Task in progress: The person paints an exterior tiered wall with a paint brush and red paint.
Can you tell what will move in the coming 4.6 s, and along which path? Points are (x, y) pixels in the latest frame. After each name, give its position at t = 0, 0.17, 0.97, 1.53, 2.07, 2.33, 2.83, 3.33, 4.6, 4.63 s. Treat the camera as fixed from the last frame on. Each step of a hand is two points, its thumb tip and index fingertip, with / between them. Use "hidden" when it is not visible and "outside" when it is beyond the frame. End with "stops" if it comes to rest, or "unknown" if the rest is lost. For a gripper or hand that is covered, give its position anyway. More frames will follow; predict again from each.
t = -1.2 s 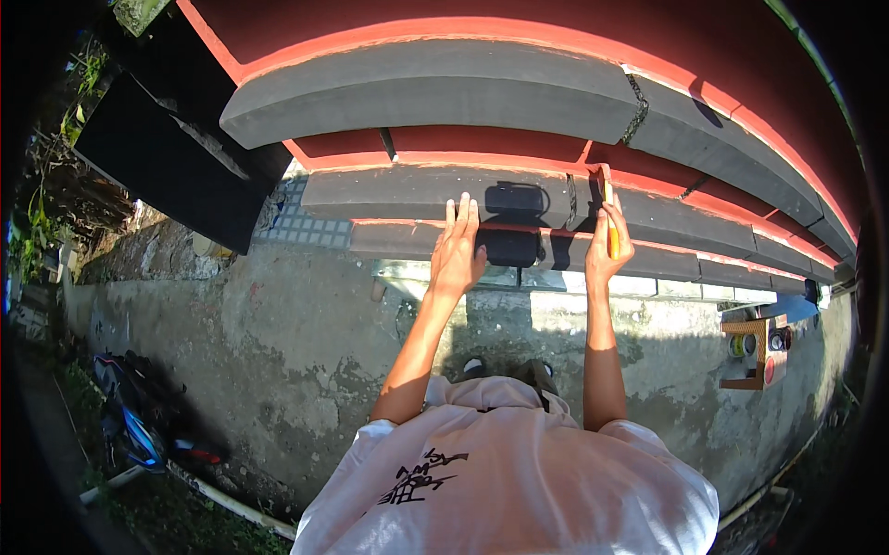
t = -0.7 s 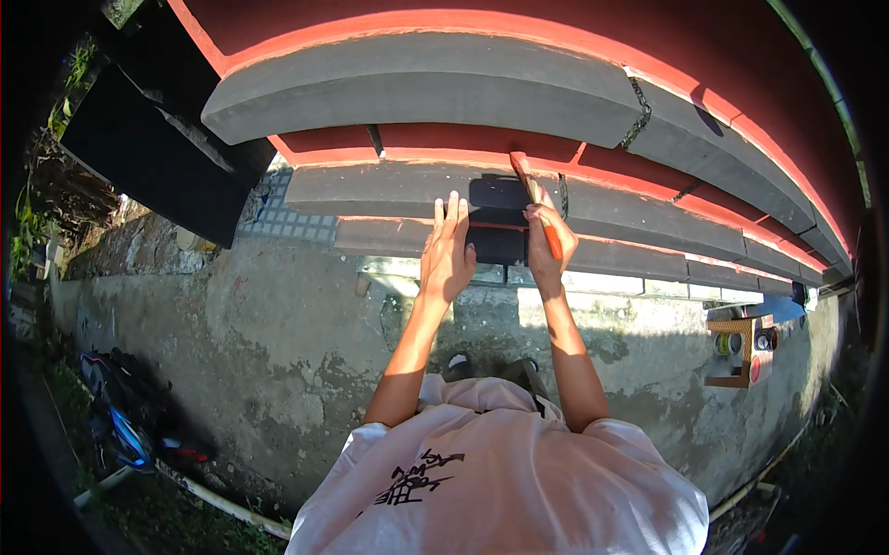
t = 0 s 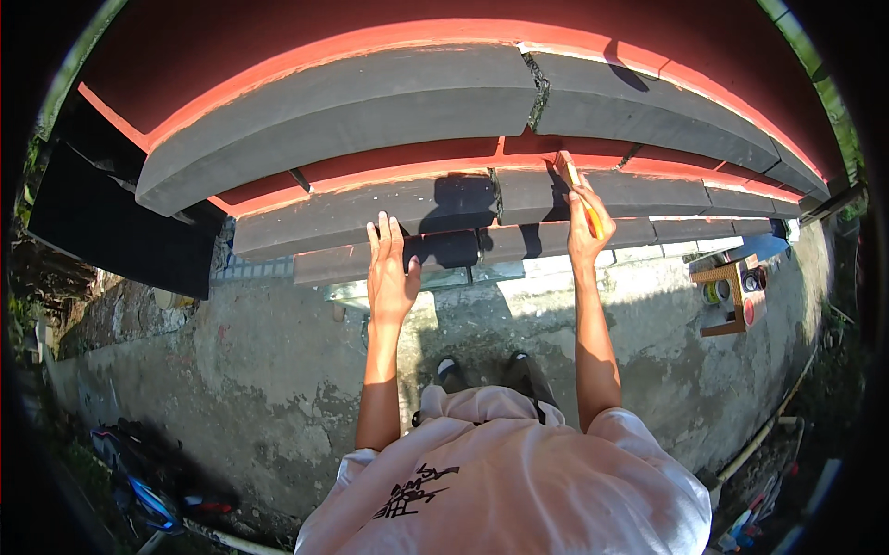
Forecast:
paint brush with orange handle: (579, 190) (658, 198) (517, 251) (311, 216) (372, 193) (439, 192) (429, 185) (409, 190) (656, 310) (664, 314)
left hand: (409, 263)/(391, 220) (410, 261)/(389, 217) (518, 252)/(527, 245) (316, 225)/(317, 230) (378, 195)/(377, 205) (438, 200)/(434, 202) (434, 188)/(433, 199) (414, 190)/(412, 207) (646, 328)/(649, 301) (654, 333)/(657, 306)
right hand: (572, 200)/(574, 188) (647, 203)/(648, 194) (523, 278)/(523, 266) (539, 262)/(532, 241) (570, 219)/(569, 190) (569, 218)/(566, 190) (568, 219)/(566, 193) (570, 219)/(565, 193) (625, 343)/(618, 328) (635, 345)/(627, 332)

